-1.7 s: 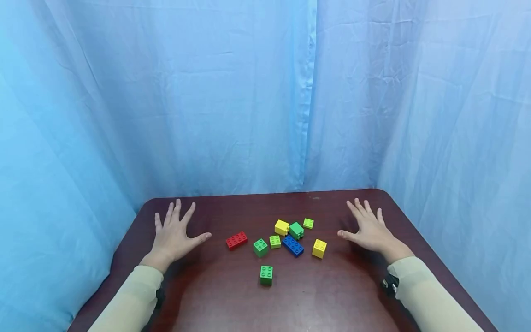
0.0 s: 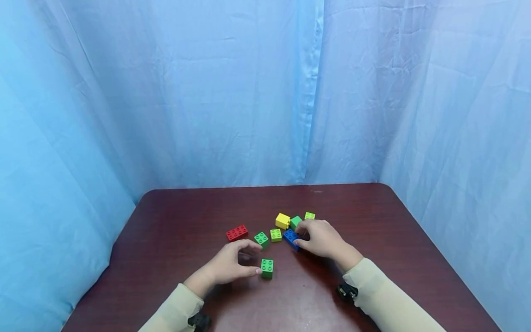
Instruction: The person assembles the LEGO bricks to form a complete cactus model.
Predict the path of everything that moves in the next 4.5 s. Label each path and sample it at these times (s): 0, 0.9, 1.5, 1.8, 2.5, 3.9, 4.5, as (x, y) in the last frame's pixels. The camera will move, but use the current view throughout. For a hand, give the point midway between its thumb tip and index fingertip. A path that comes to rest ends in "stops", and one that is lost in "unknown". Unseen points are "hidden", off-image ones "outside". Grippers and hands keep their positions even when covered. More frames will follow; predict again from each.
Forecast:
blue 2x4 brick: (293, 239) (293, 237) (293, 235) (293, 235) (287, 240) (274, 259) (273, 263)
left hand: (265, 257) (275, 266) stops
right hand: (298, 237) (293, 238) (293, 235) (293, 233) (285, 238) (273, 258) (271, 262)

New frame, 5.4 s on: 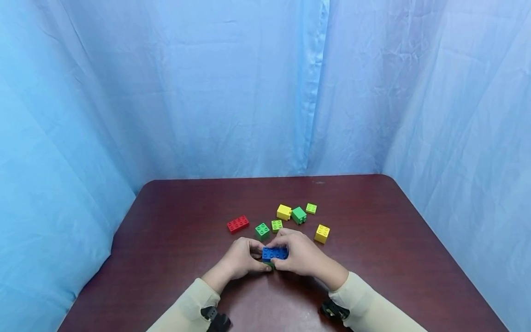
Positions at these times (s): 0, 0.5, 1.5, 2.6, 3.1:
right hand: (273, 254) (270, 255) (271, 255) (279, 234) (285, 222)

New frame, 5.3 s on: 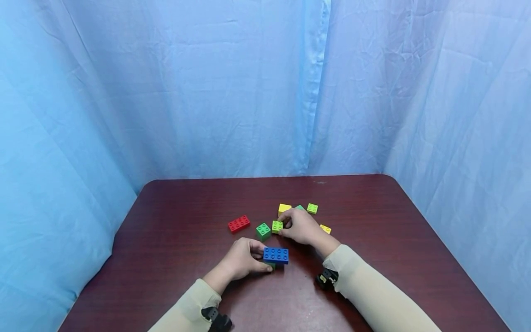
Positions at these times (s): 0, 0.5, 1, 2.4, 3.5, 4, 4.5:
lime green 2x2 brick: (277, 227) (278, 225) (277, 228) (272, 239) (270, 250) stops
right hand: (282, 226) (282, 223) (281, 226) (277, 238) (275, 249) stops

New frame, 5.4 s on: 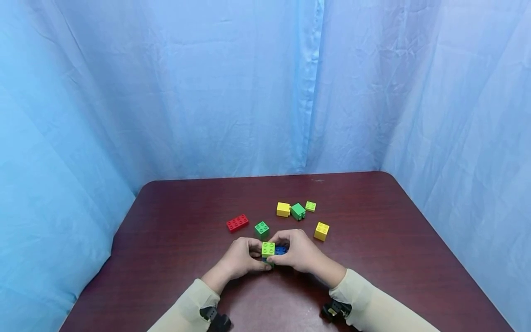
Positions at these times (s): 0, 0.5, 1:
left hand: (275, 260) (261, 243) (245, 222)

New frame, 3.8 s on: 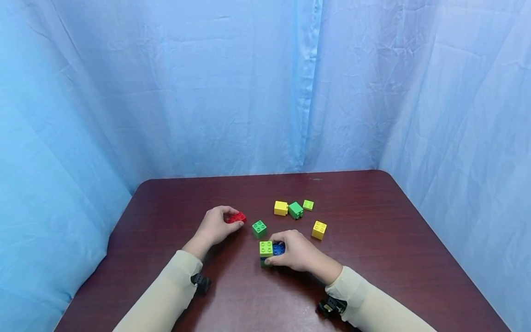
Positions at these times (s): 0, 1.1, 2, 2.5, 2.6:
red 2x4 brick: (236, 219) (249, 230) (258, 241) stops
left hand: (246, 218) (261, 229) (269, 241) stops

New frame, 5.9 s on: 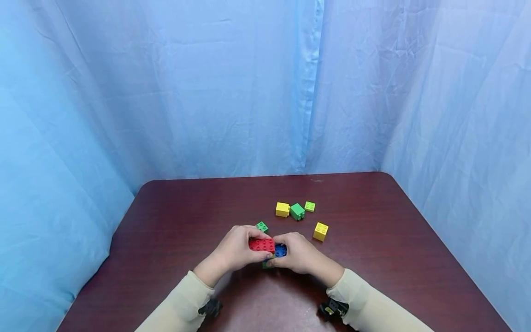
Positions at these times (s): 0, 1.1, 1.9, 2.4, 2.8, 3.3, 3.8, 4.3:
green 2x2 brick: (262, 227) (262, 227) (261, 229) (259, 228) (257, 225) (252, 222) stops
left hand: (275, 247) (259, 220) (269, 228) (265, 230) (262, 225) (258, 223) stops

